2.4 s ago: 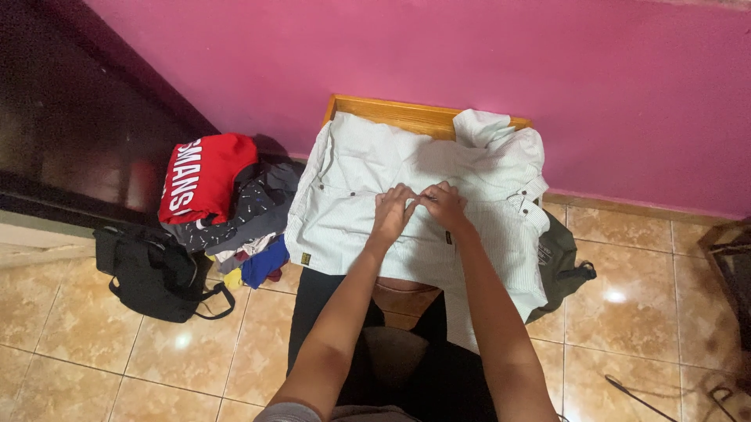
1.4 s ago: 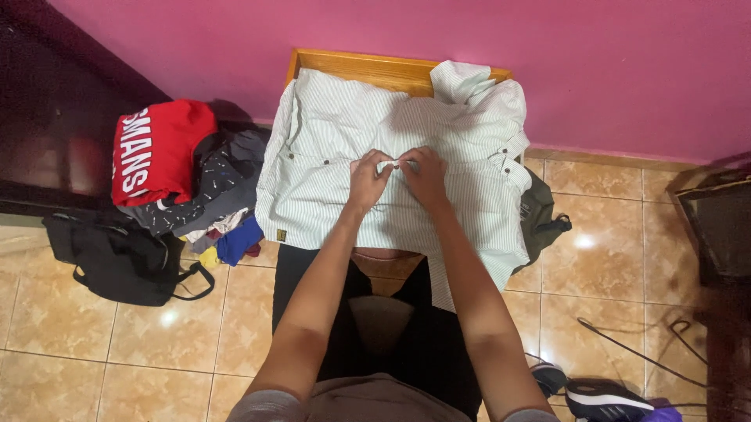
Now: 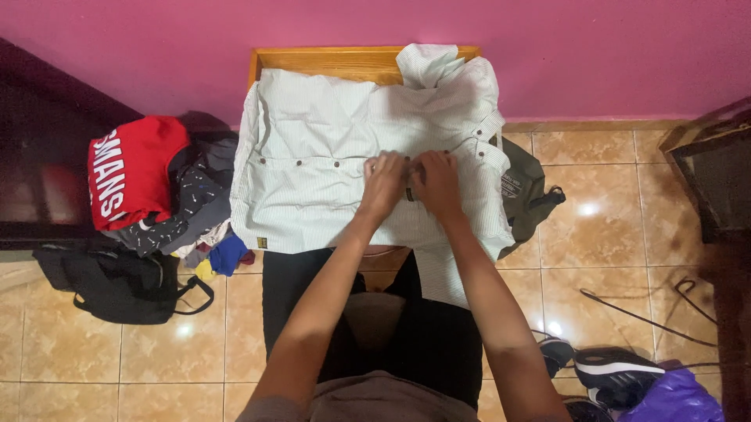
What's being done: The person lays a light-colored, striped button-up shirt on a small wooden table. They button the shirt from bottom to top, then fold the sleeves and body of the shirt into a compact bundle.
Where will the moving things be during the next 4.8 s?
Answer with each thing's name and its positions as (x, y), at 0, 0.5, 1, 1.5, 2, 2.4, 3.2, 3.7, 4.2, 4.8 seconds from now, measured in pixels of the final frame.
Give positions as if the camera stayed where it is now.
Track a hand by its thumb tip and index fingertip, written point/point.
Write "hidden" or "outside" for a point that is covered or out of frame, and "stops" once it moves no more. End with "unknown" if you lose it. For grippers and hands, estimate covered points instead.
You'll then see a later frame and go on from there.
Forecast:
left hand: (404, 177)/(407, 176) (406, 168)/(408, 163) (405, 159)/(405, 159) stops
right hand: (415, 168)/(414, 165) (411, 152)/(413, 148) (407, 159)/(412, 161) (404, 147)/(408, 150) (403, 156)/(409, 149) (404, 156)/(409, 150) (406, 161)/(407, 155) (406, 158)/(407, 155) (405, 159)/(408, 154) (409, 152)/(408, 152)

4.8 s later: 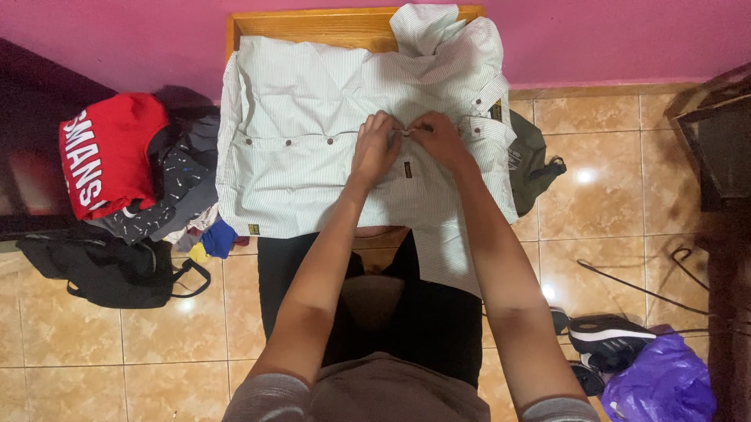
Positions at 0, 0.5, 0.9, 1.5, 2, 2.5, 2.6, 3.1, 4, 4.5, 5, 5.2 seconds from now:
left hand: (399, 135)/(402, 135) (399, 134)/(401, 134) (404, 132)/(406, 133) (412, 143)/(406, 142) (413, 154)/(405, 148) (415, 146)/(406, 146) (415, 145)/(409, 146) (408, 148)/(402, 146) (440, 142)/(444, 136) (441, 133)/(445, 132) stops
right hand: (408, 127)/(406, 127) (408, 130)/(407, 128) (408, 129)/(408, 127) (422, 136)/(418, 129) (450, 159)/(450, 151) (447, 160)/(450, 151) (449, 156)/(451, 146) (447, 137)/(448, 132) (450, 123)/(457, 134) (450, 125)/(457, 136) (440, 135)/(444, 130) (445, 133)/(449, 130)

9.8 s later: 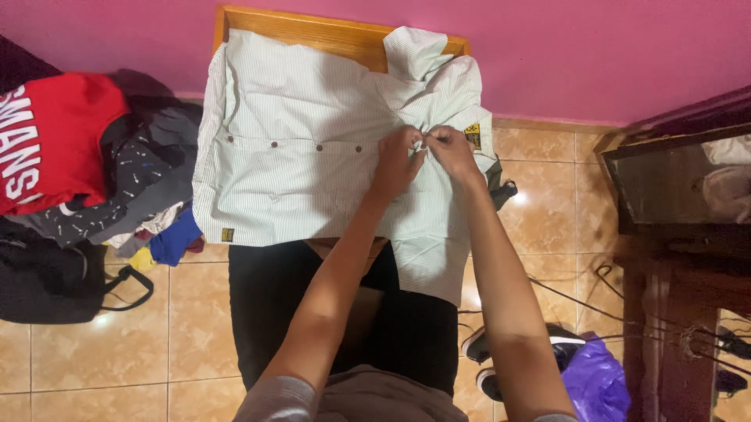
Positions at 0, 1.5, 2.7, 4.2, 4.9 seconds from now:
light striped button-up shirt: (352, 149) (363, 151) stops
left hand: (424, 148)/(422, 138) (436, 161)/(436, 160) (434, 162)/(439, 158) (442, 146)/(445, 147) (452, 167)/(443, 161)
right hand: (419, 138)/(422, 140) (439, 142)/(442, 145) (450, 150)/(447, 149) (450, 152)/(451, 165) (450, 149)/(452, 168)

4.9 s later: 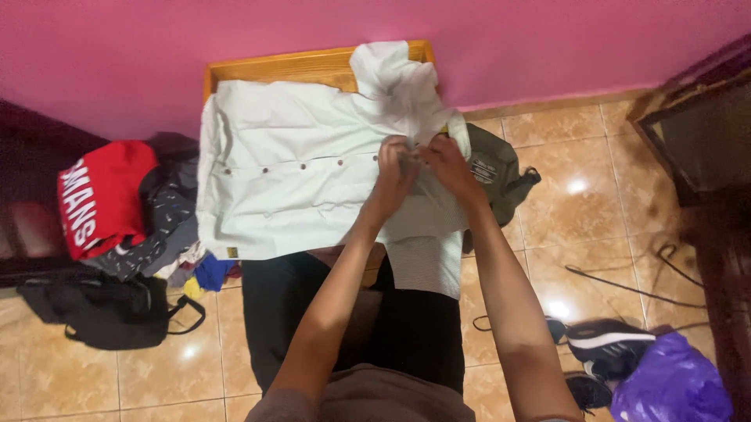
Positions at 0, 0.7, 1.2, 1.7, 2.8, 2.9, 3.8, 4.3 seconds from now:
light striped button-up shirt: (338, 163) (344, 171) (442, 285) (347, 363) (355, 206) (358, 198) (328, 123) (340, 132)
left hand: (418, 162)/(409, 157) (250, 243)/(251, 235) (168, 302)/(147, 293) outside (246, 193)/(245, 181) (257, 190)/(246, 161) (255, 169)/(241, 132) (231, 221)/(234, 213)
right hand: (416, 145)/(424, 162) (470, 236)/(471, 235) outside outside (466, 123)/(482, 105) (447, 112)/(461, 75) (421, 108)/(446, 76) (450, 227)/(457, 223)

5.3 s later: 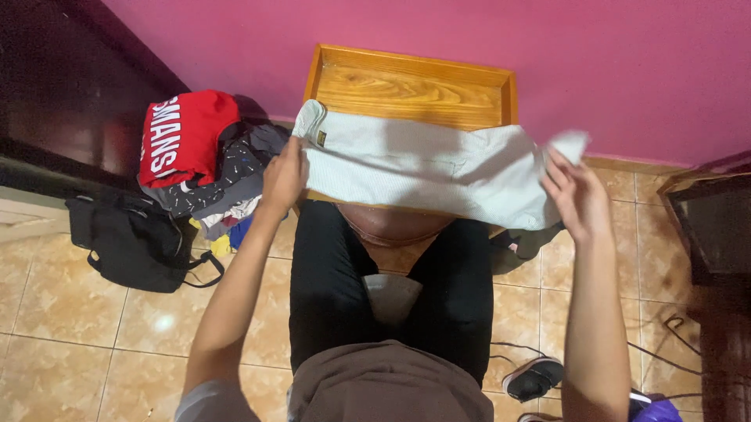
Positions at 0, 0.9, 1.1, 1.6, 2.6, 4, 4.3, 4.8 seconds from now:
light striped button-up shirt: (428, 168) (428, 163) (430, 162) (412, 158) (409, 166) (416, 169) stops
left hand: (303, 158)/(303, 151) (325, 170)/(314, 166) (327, 178)/(326, 168) (292, 147)/(291, 113) (352, 190)/(342, 159) (343, 153)/(344, 151) (346, 158)/(347, 155) (344, 158)/(344, 157)
right hand: (569, 169)/(566, 148) (524, 185)/(545, 180) (530, 188)/(554, 170) (522, 186)/(533, 174) (368, 165)/(384, 152) (350, 175)/(346, 159) stops

